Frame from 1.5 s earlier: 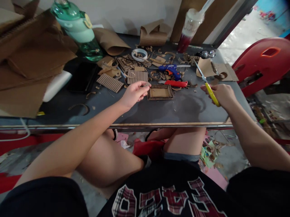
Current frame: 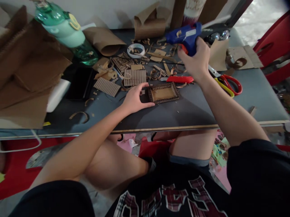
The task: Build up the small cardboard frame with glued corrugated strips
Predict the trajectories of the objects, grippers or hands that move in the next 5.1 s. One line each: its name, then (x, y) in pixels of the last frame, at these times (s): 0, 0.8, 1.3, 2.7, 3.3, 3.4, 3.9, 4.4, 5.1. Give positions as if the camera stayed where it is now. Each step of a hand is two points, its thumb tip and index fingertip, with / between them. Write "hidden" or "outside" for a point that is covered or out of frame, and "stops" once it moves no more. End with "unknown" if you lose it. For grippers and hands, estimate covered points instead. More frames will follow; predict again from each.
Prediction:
blue hot glue gun: (185, 36) (170, 77) (174, 72) (170, 68) (173, 65) (174, 68) (185, 56) (183, 55) (180, 61)
narrow corrugated cardboard strip: (142, 92) (142, 94) (142, 93) (141, 90) (141, 90) (142, 90) (144, 91) (153, 95) (143, 91)
left hand: (154, 105)/(149, 84) (153, 103)/(147, 83) (152, 103)/(147, 82) (154, 98)/(147, 90) (154, 98)/(147, 87) (156, 101)/(148, 86) (151, 89)/(151, 89) (154, 96)/(155, 98) (155, 101)/(147, 80)
right hand: (180, 52)/(186, 53) (170, 82)/(168, 70) (173, 78)/(172, 65) (170, 76)/(170, 64) (172, 74)/(174, 65) (173, 76)/(173, 66) (178, 65)/(181, 58) (176, 64)/(179, 62) (174, 69)/(178, 65)

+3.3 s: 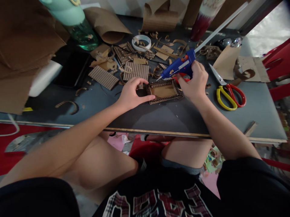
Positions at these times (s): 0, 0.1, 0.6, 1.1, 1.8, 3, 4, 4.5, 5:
blue hot glue gun: (180, 65) (180, 68) (194, 56) (192, 55) (188, 62) (169, 80) (170, 79) (172, 80) (191, 72)
small rectangular cardboard frame: (164, 91) (164, 91) (165, 92) (165, 91) (163, 91) (159, 86) (160, 86) (161, 86) (160, 91)
narrow corrugated cardboard strip: (141, 87) (142, 87) (144, 89) (153, 94) (143, 89) (142, 94) stops
left hand: (154, 97)/(148, 85) (155, 101)/(149, 83) (153, 87)/(152, 88) (154, 96)/(155, 97) (154, 102)/(149, 77) (152, 102)/(148, 77) (152, 103)/(149, 78) (152, 102)/(150, 78) (149, 103)/(150, 79)
right hand: (177, 75)/(180, 65) (177, 77)/(179, 66) (185, 66)/(189, 59) (183, 65)/(187, 62) (180, 70)/(185, 65) (172, 83)/(168, 69) (173, 82)/(168, 70) (174, 82)/(169, 72) (184, 76)/(187, 62)

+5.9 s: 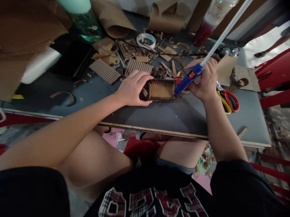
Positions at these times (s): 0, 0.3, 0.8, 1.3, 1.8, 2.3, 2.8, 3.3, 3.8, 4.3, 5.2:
right hand: (187, 78)/(186, 70) (185, 80)/(185, 70) (187, 77)/(182, 68) (191, 73)/(183, 68) (183, 81)/(184, 70) (185, 81)/(184, 70) (187, 77)/(184, 69) (186, 82)/(185, 72) (191, 82)/(186, 74) (194, 79)/(188, 74) (189, 81)/(187, 70)

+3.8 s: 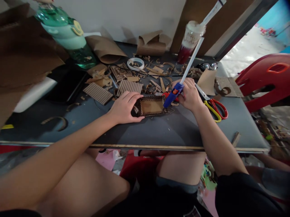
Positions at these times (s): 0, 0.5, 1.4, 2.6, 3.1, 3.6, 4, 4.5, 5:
blue hot glue gun: (174, 94) (175, 94) (177, 94) (168, 84) (166, 84) (163, 83) (166, 83) stops
small rectangular cardboard frame: (152, 106) (152, 105) (152, 106) (152, 107) (154, 110) (155, 115) (154, 119) (157, 119) (156, 120)
narrow corrugated cardboard strip: (136, 110) (136, 109) (136, 110) (134, 109) (133, 113) (135, 111) (151, 108) (157, 107) (157, 104)
left hand: (144, 115)/(143, 96) (144, 115)/(143, 96) (144, 116)/(143, 97) (144, 118)/(142, 98) (143, 121)/(143, 99) (143, 120)/(145, 95) (150, 111)/(147, 92) (157, 120)/(152, 89) (141, 123)/(147, 97)
right hand: (179, 95)/(172, 89) (180, 93)/(174, 89) (176, 94)/(173, 86) (168, 90)/(173, 84) (168, 89)/(173, 83) (171, 88)/(169, 85) (148, 112)/(149, 98) (152, 107)/(149, 105) (163, 102)/(161, 102)

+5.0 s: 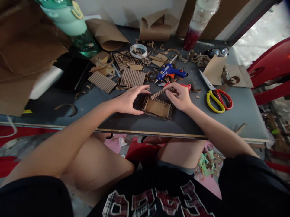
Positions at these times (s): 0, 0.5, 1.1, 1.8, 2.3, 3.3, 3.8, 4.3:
small rectangular cardboard frame: (158, 108) (154, 112) (157, 106) stops
narrow corrugated cardboard strip: (159, 93) (163, 91) (165, 86) (155, 94) (155, 96) (156, 96) stops
left hand: (144, 112)/(151, 86) (147, 102)/(139, 95) (139, 104)/(136, 84) (148, 96)/(147, 94) (147, 96)/(147, 95) (145, 95)/(146, 95) (145, 95)/(147, 95) (145, 87)/(149, 84)
right hand: (166, 91)/(164, 91) (168, 88)/(168, 89) (172, 84)/(171, 86) (162, 93)/(160, 91) (162, 98)/(159, 98) (165, 96)/(165, 98) (165, 95)/(164, 97) (165, 91)/(164, 93)

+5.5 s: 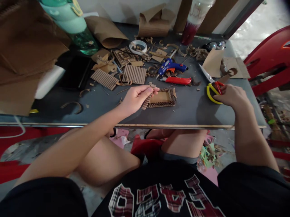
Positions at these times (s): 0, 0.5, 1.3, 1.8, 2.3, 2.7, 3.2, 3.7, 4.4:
yellow and red handled scissors: (213, 84) (226, 85) (178, 106) (176, 106) (177, 104) (217, 88) stops
narrow corrugated cardboard strip: (147, 100) (145, 99) (144, 103) (143, 104) (143, 102) (150, 88) (155, 89) (159, 90) (159, 90)
left hand: (157, 87)/(158, 93) (152, 82)/(156, 85) (153, 88)/(156, 96) (153, 90)/(156, 97) (152, 87)/(155, 95) (148, 88)/(155, 88) (155, 94)/(157, 86) (152, 87)/(153, 87) (150, 90)/(149, 91)
right hand: (213, 97)/(223, 92) (213, 89)/(221, 94) (178, 113)/(176, 116) (173, 112)/(186, 116) (172, 107)/(187, 116) (208, 94)/(220, 94) (171, 96)/(170, 86) (166, 90)/(165, 91) (168, 90)/(166, 92)

